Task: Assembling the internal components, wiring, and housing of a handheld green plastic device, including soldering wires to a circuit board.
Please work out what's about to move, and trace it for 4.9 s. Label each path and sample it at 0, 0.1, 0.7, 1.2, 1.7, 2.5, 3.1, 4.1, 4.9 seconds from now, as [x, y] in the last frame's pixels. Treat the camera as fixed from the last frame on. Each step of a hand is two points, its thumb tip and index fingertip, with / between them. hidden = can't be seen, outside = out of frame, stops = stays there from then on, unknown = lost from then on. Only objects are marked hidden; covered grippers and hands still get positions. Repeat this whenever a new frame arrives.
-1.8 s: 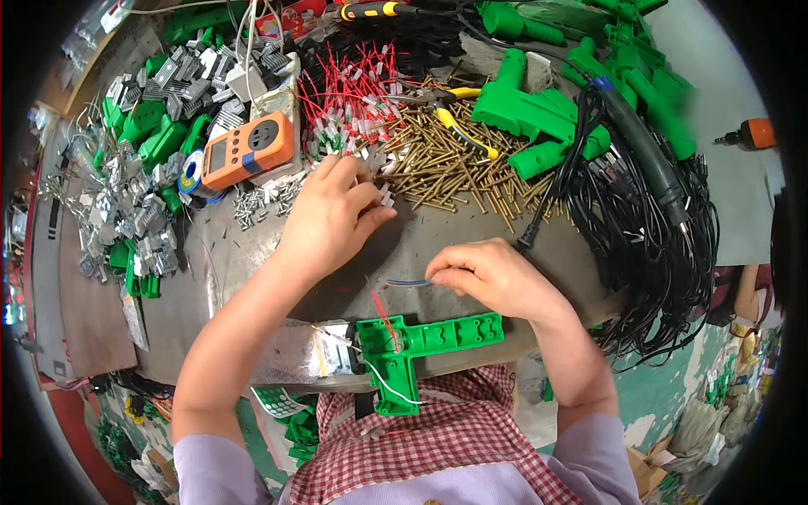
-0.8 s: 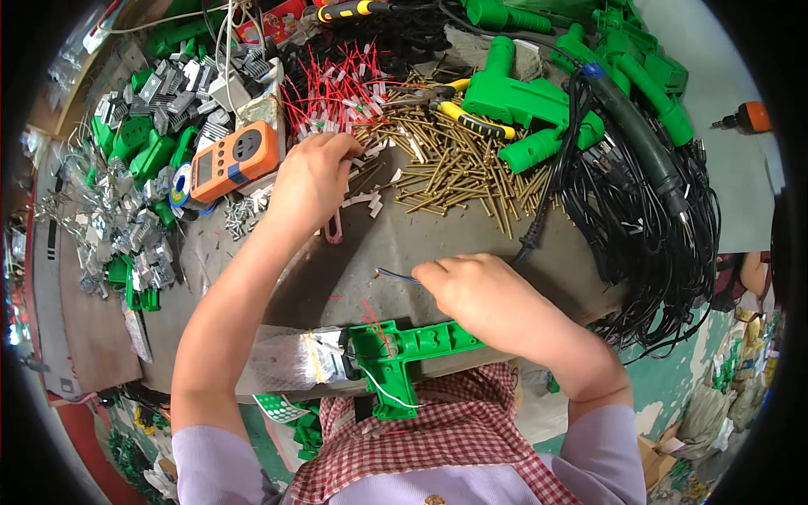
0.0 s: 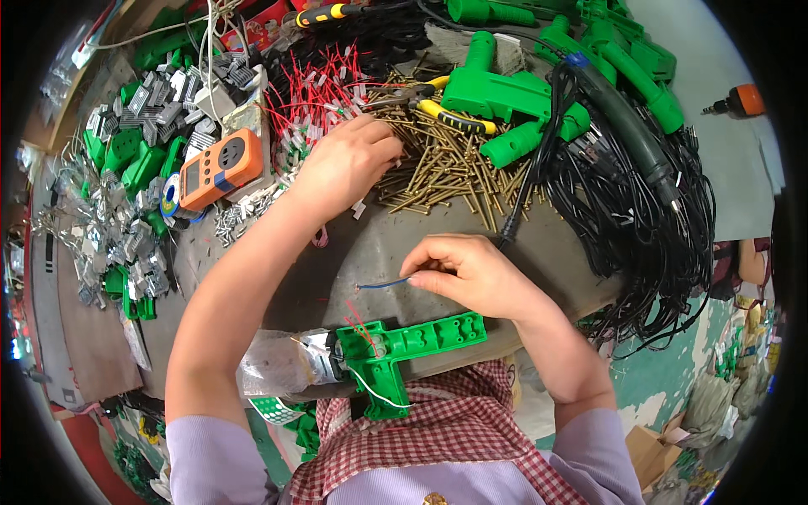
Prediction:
black power cord with blue and brown leads: [391, 283] [391, 287] [401, 297] [400, 298] [389, 286] [415, 285] [437, 309] [395, 278] [407, 297]
white insulating sleeve: hidden hidden hidden hidden hidden hidden [327, 247] [336, 285] [347, 283]
left hand: [384, 165]/[391, 154] [370, 173]/[374, 164] [369, 144]/[361, 130] [388, 135]/[364, 123] [359, 176]/[353, 166] [342, 223]/[342, 210] [341, 254]/[341, 242] [360, 292]/[344, 281] [373, 278]/[374, 270]
right hand: [416, 276]/[405, 268] [414, 279]/[409, 275] [424, 280]/[422, 270] [423, 278]/[420, 270] [408, 283]/[403, 278] [401, 254]/[400, 251] [397, 267]/[393, 259] [401, 286]/[406, 280] [408, 289]/[393, 232]

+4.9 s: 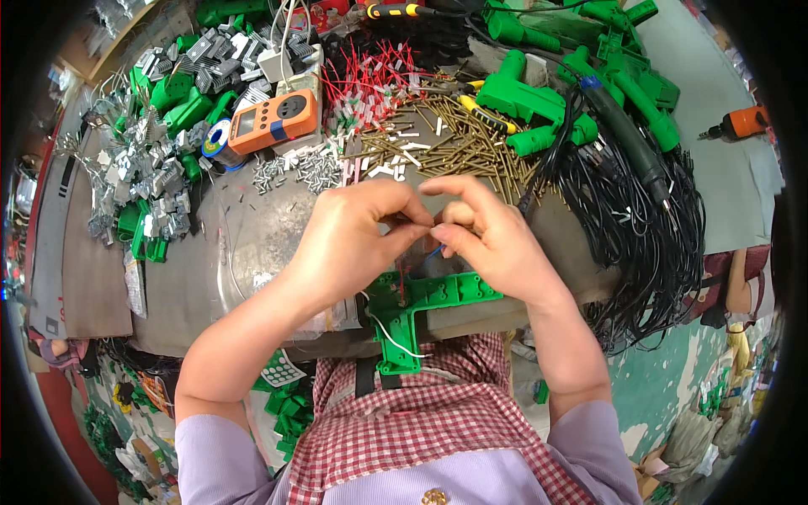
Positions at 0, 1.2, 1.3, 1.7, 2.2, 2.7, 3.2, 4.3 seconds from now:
black power cord with blue and brown leads: [437, 246] [436, 264] [432, 268] [403, 291] [402, 287] [414, 293] [417, 275] [400, 283]
left hand: [410, 225]/[412, 217] [376, 374]/[385, 359] [393, 357]/[404, 344] [358, 292]/[365, 280] [372, 278]/[375, 268] [383, 291]/[382, 281] [382, 289]/[383, 280] [381, 288]/[378, 285]
right hand: [439, 239]/[432, 188] [424, 270]/[417, 258] [416, 269]/[406, 257] [385, 297]/[392, 286] [386, 296]/[392, 284] [407, 282]/[401, 270] [412, 265]/[409, 269] [387, 281]/[391, 279]

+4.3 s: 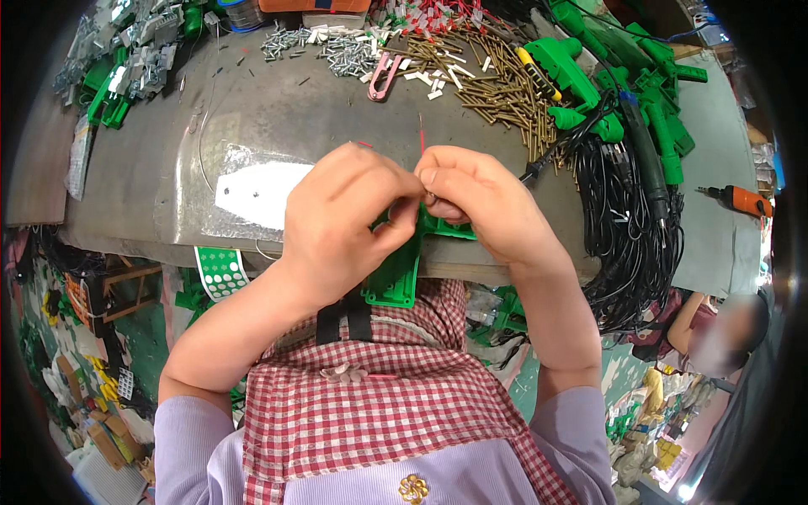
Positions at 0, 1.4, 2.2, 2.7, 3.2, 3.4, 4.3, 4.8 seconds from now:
black power cord with blue and brown leads: [427, 196] [436, 172] [468, 155] [440, 181] [418, 174] [426, 168] [436, 168] [434, 166]
left hand: [403, 195]/[408, 188] [389, 174]/[389, 168] [411, 207]/[415, 193] [412, 188]/[419, 168] [405, 121]/[401, 128] [418, 144]/[429, 134] [405, 168]/[408, 160] [407, 146]/[408, 142]
right hand: [415, 188]/[413, 190] [419, 188]/[424, 175] [470, 150]/[458, 138] [445, 186]/[437, 177] [423, 185]/[422, 185] [430, 183]/[419, 179] [444, 181]/[458, 176] [440, 181]/[448, 174]

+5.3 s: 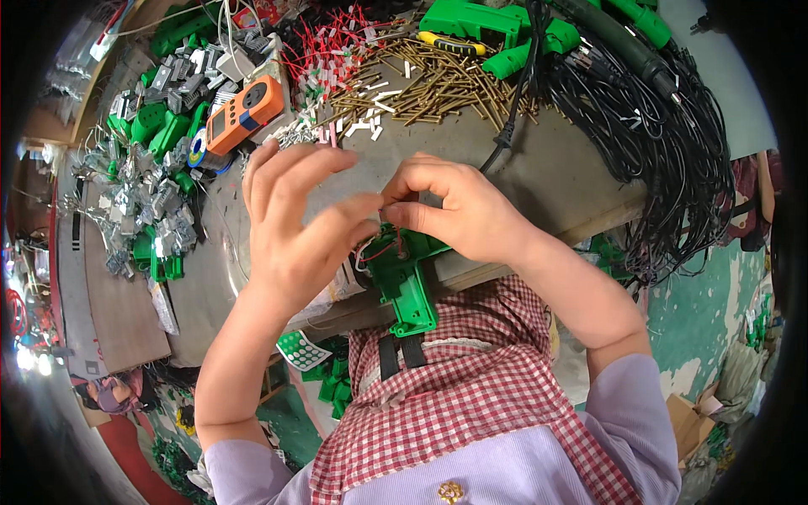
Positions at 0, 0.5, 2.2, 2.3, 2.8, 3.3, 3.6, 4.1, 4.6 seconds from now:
black power cord with blue and brown leads: [384, 210] [380, 210] [382, 200] [383, 201] [410, 208] [397, 203] [394, 184] [382, 178] [382, 178]
left hand: [365, 217]/[354, 204] [362, 210]/[352, 198] [352, 197]/[350, 188] [355, 200]/[354, 188] [385, 210]/[394, 197] [363, 217]/[353, 194] [332, 296]/[294, 212] [213, 169]/[213, 157] [245, 107]/[238, 102]
right hand: [393, 220]/[396, 207] [393, 217]/[401, 209] [390, 211]/[403, 205] [391, 212]/[403, 206] [408, 217]/[421, 203] [403, 221]/[415, 211] [398, 201]/[408, 195] [431, 150]/[425, 142] [451, 153]/[443, 150]

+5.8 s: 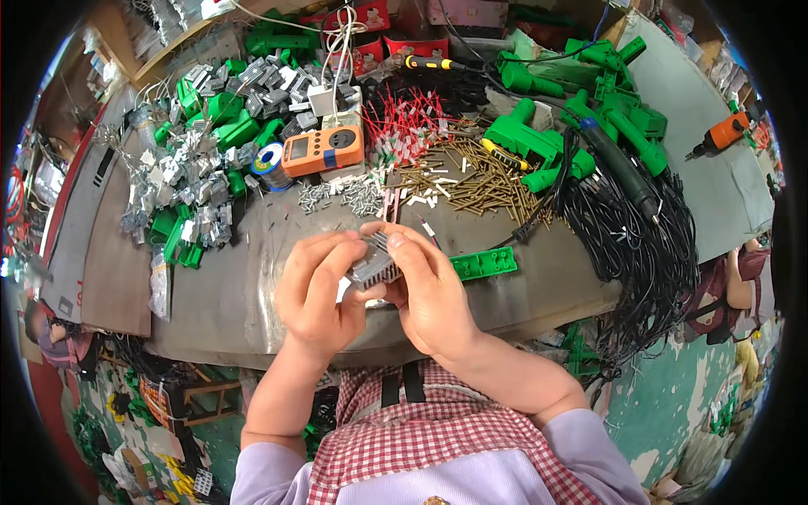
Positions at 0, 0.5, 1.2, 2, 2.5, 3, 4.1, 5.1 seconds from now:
green housing half with wired metal plate: [457, 269] [457, 269] [457, 269] [457, 269] [424, 280] [424, 279] stops
finned aluminium heat sink: [374, 264] [315, 234] [253, 202] stops
finned aluminium heat sink: hidden hidden hidden [348, 232] [461, 326] [433, 338] [416, 326] [416, 326]
left hand: [386, 274]/[358, 241] [245, 206]/[239, 197] [296, 121]/[283, 123] [339, 244]/[350, 207] [374, 301]/[370, 244] [387, 323]/[375, 261] [385, 313]/[373, 258] [203, 199]/[196, 203]
right hand: [393, 233]/[366, 230] [428, 249]/[423, 203] [464, 235]/[452, 212] [427, 274]/[421, 231] [444, 352]/[448, 308] [431, 357]/[428, 316] [377, 370]/[371, 333] [358, 359]/[356, 349]

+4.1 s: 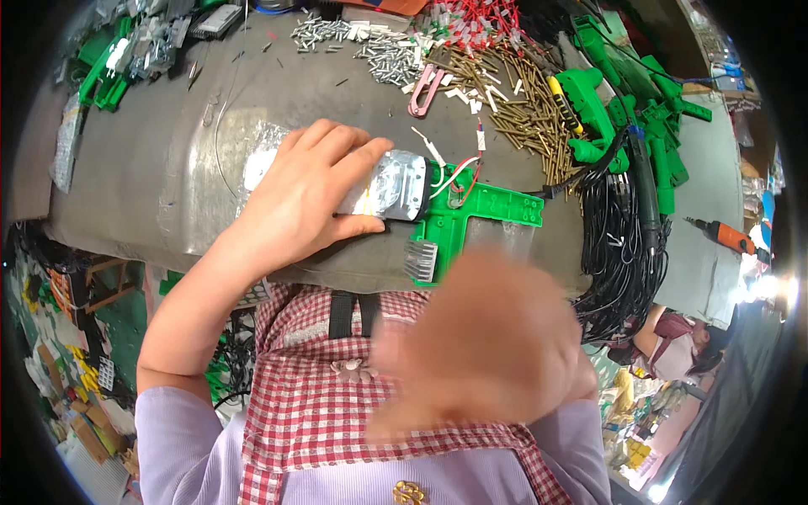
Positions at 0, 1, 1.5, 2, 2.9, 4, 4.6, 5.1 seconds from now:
small metal thermostat with white wire: hidden hidden [150, 49] outside [369, 267] [497, 234] [465, 218] [478, 302]
left hand: [365, 222]/[378, 144] [150, 13]/[139, 20] [144, 43]/[154, 51] outside [293, 261]/[327, 227] [357, 211]/[376, 149] [350, 198]/[351, 141] [348, 201]/[341, 176]
right hand: [349, 310]/[348, 253] [335, 298]/[334, 282] [132, 82]/[170, 32] [236, 4]/[235, 6] [442, 308]/[410, 268] [517, 252]/[505, 231] [487, 235]/[472, 220] [447, 236]/[426, 219]

